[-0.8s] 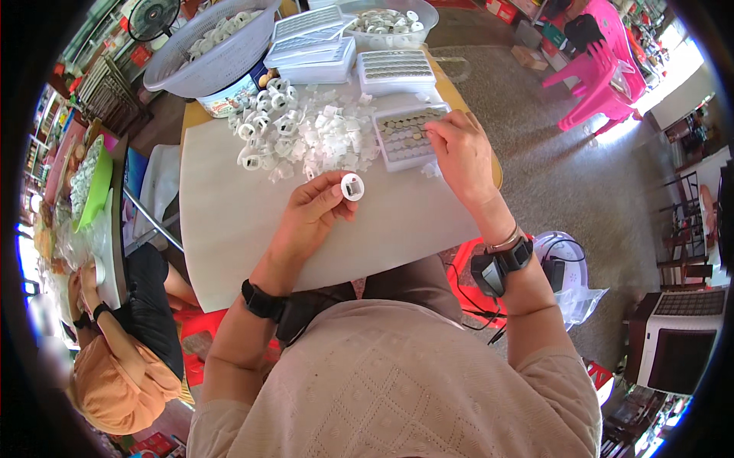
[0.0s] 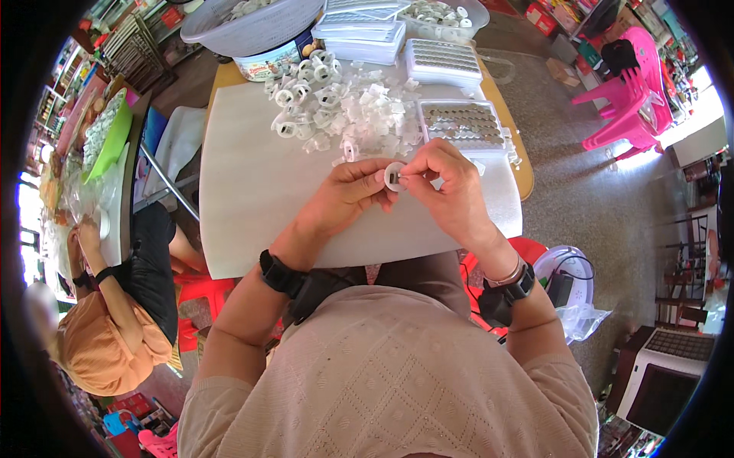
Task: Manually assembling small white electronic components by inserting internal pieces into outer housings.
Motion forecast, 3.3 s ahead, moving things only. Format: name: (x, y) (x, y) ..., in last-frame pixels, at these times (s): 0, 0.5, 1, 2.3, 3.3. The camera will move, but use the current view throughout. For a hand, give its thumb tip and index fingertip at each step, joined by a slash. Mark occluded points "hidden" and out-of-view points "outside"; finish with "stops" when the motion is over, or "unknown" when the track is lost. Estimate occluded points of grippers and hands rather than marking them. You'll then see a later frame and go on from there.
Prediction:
round white plastic housing: (395, 176) (404, 187) (393, 178) (399, 184) (400, 197)
left hand: (380, 172)/(402, 165) (394, 181)/(412, 176) (380, 175)/(399, 167) (392, 179)/(408, 173) (399, 186)/(413, 172)
right hand: (408, 175)/(413, 172) (410, 187)/(414, 177) (500, 137)/(500, 133) (409, 185)/(410, 176) (409, 200)/(410, 190)

